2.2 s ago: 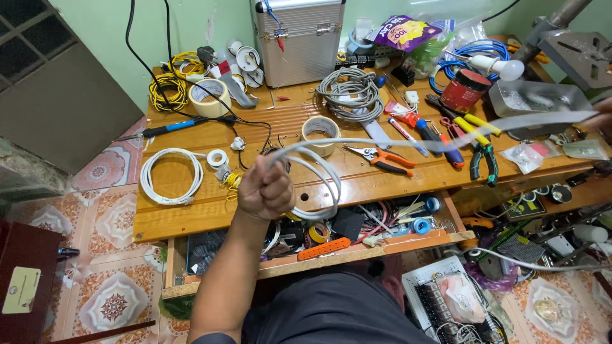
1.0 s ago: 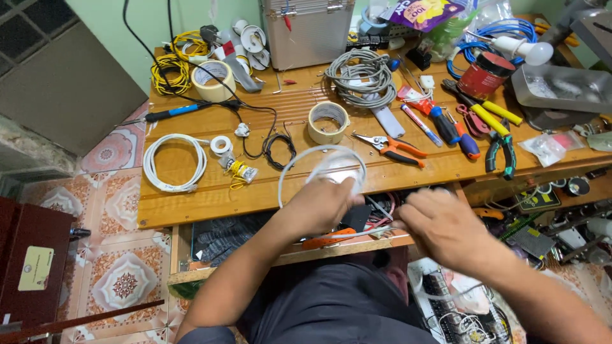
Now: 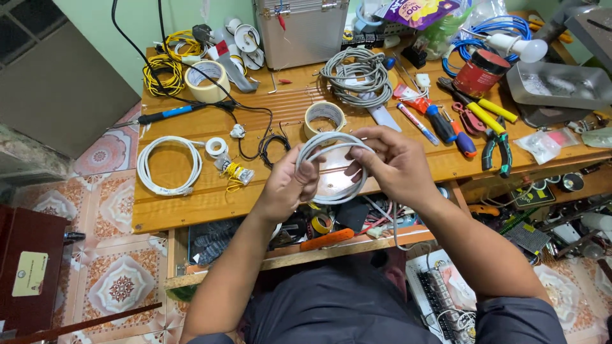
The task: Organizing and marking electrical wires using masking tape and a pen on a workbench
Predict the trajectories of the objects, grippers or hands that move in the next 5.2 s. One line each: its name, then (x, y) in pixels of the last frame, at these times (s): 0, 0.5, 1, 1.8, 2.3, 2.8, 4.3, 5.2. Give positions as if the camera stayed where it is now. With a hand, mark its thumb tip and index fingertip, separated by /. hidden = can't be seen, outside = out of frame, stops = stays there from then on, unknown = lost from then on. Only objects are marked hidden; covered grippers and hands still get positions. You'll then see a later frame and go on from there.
light grey cable coil: (333, 168) (288, 156) (274, 139) (355, 201) (341, 173) (320, 171) (341, 197) (331, 160)
left hand: (309, 159)/(322, 161) (244, 135)/(261, 155) (231, 145)/(254, 160) (303, 170)/(332, 199) (296, 164)/(316, 173) (274, 160)/(290, 185) (332, 180)/(336, 190) (311, 180)/(324, 154)
right hand: (355, 153)/(350, 133) (418, 156)/(409, 147) (449, 203)/(454, 203) (389, 141)/(383, 140) (359, 153)/(350, 134) (339, 156)/(333, 129) (355, 171)/(358, 168) (348, 133)/(341, 116)

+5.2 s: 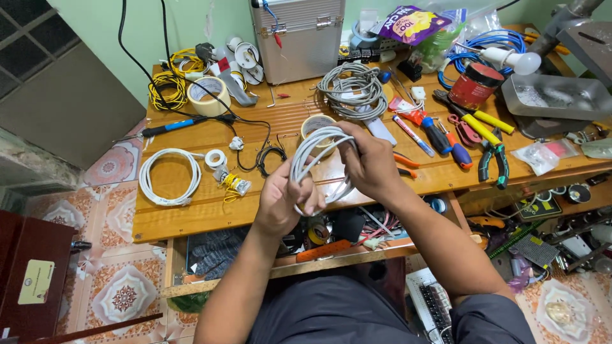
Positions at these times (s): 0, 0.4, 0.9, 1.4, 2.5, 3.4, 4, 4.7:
light grey cable coil: (323, 167) (322, 167) (322, 170) (321, 184) (238, 135) (261, 143) (272, 143) (269, 146)
masking tape roll: (318, 127) (318, 127) (318, 127) (318, 127) (321, 130) (301, 142) (303, 149) (307, 159)
left hand: (301, 186)/(316, 161) (300, 183)/(313, 165) (293, 173)/(307, 177) (323, 168)/(323, 183) (244, 150)/(259, 157) (302, 163)/(282, 163) (305, 166)/(289, 170) (301, 166)/(287, 169)
right hand: (340, 142)/(332, 125) (339, 143)/(330, 139) (342, 163)/(335, 145) (319, 173)/(313, 141) (324, 146)/(318, 126) (311, 157)/(317, 124) (315, 148)/(316, 141) (327, 147)/(325, 148)

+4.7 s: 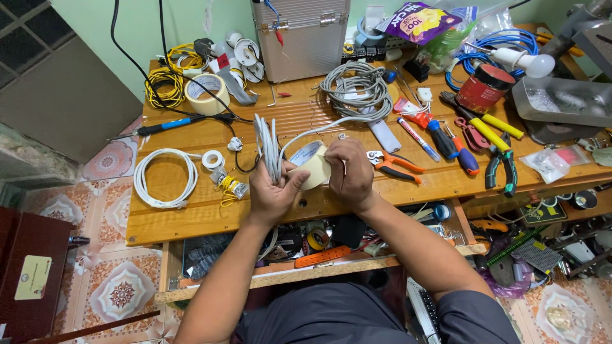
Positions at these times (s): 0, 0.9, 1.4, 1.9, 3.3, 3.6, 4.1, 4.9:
light grey cable coil: (269, 150) (279, 148) (278, 148) (278, 148) (282, 148) (285, 152) (266, 144) (276, 143)
masking tape roll: (309, 165) (297, 165) (301, 181) (301, 181) (302, 188) (300, 195) (286, 180) (295, 178)
left hand: (302, 171)/(288, 175) (317, 174)/(297, 178) (306, 168)/(299, 166) (304, 168)/(299, 167) (305, 172)/(300, 170) (298, 173)/(300, 174) (277, 154)/(282, 155) (289, 158)/(289, 156)
right hand: (330, 154)/(327, 155) (339, 149)/(337, 152) (336, 147)/(334, 149) (315, 169)/(322, 156) (311, 168)/(308, 166) (308, 174)/(307, 171) (313, 197)/(315, 199) (310, 174)/(316, 180)

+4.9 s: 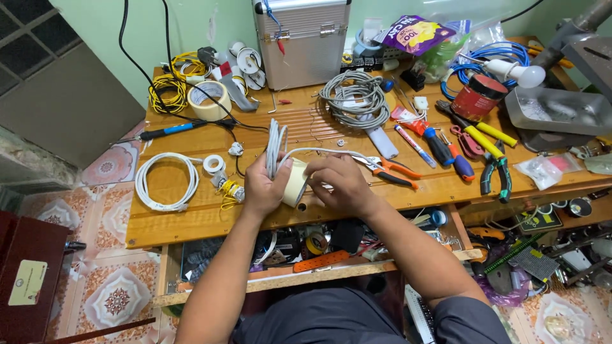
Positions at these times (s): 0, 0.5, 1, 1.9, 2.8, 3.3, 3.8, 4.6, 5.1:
light grey cable coil: (275, 149) (276, 152) (259, 148) (295, 172) (311, 168) (317, 172) (326, 183) (327, 192) (326, 193)
masking tape roll: (295, 183) (303, 178) (323, 175) (307, 160) stops
masking tape label strip: hidden hidden hidden hidden (354, 159) (351, 156) (328, 165) (322, 169) (323, 171)
left hand: (288, 163)/(288, 161) (290, 161)/(292, 158) (270, 154)/(277, 159) (299, 195)/(291, 198) (293, 163)/(302, 138) (303, 156)/(317, 140) (313, 163)/(315, 156) (310, 165)/(314, 175) (316, 175)/(311, 177)
right hand: (308, 179)/(314, 185) (313, 167)/(321, 175) (333, 158)/(338, 158) (303, 193)/(314, 196) (325, 156)/(344, 156) (339, 159)/(332, 154) (332, 156)/(294, 120) (327, 175)/(290, 126) (315, 164)/(303, 145)

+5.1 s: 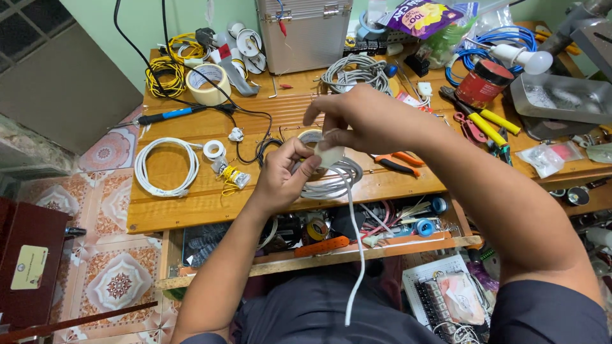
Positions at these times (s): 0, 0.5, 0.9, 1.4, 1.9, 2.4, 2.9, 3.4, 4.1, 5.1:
light grey cable coil: (331, 177) (319, 166) (321, 167) (325, 180) (323, 176) (320, 176) (314, 174) (316, 174) (318, 166) (324, 180)
masking tape label strip: (328, 155) (317, 146) (316, 154) (326, 171) (320, 164) (316, 174) (317, 174) (319, 175) (322, 169) (324, 179)
left hand: (320, 159)/(315, 161) (309, 159)/(302, 144) (306, 165)/(288, 148) (323, 182)/(320, 176) (313, 167)/(304, 157) (300, 152)/(307, 151) (308, 150)/(308, 146) (311, 152)/(314, 148) (325, 168)/(317, 155) (320, 163)/(319, 160)
right hand: (320, 147)/(308, 127) (317, 156)/(305, 112) (323, 174)/(342, 89) (330, 160)/(322, 131) (321, 155)/(315, 143) (335, 167)/(325, 174) (319, 180)/(317, 179) (326, 163)/(324, 147) (323, 160)/(332, 142) (333, 159)/(322, 154)

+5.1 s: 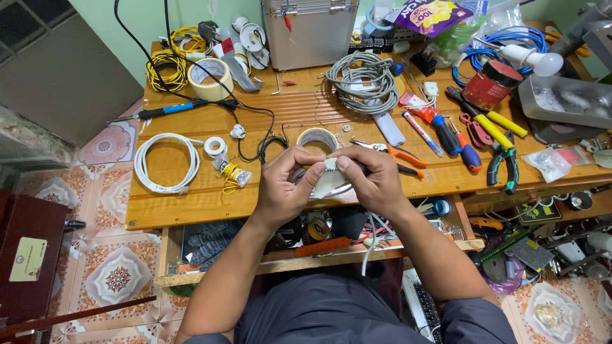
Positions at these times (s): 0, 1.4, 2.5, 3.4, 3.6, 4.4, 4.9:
light grey cable coil: (327, 180) (340, 185) (335, 185) (330, 179) (331, 182) (332, 182) (335, 185)
masking tape label strip: (328, 179) (334, 176) (324, 175) (329, 166) (329, 170) (327, 175) (337, 182)
left hand: (324, 163)/(323, 159) (333, 171)/(333, 158) (326, 179)/(326, 177) (325, 177)/(312, 145) (336, 186)/(319, 160) (333, 188)/(319, 152) (336, 177)/(331, 166)
right hand: (337, 158)/(327, 153) (340, 171)/(334, 161) (332, 180)/(333, 177) (338, 168)/(334, 168) (337, 170)/(335, 167) (335, 191)/(338, 170) (337, 185)/(333, 173)

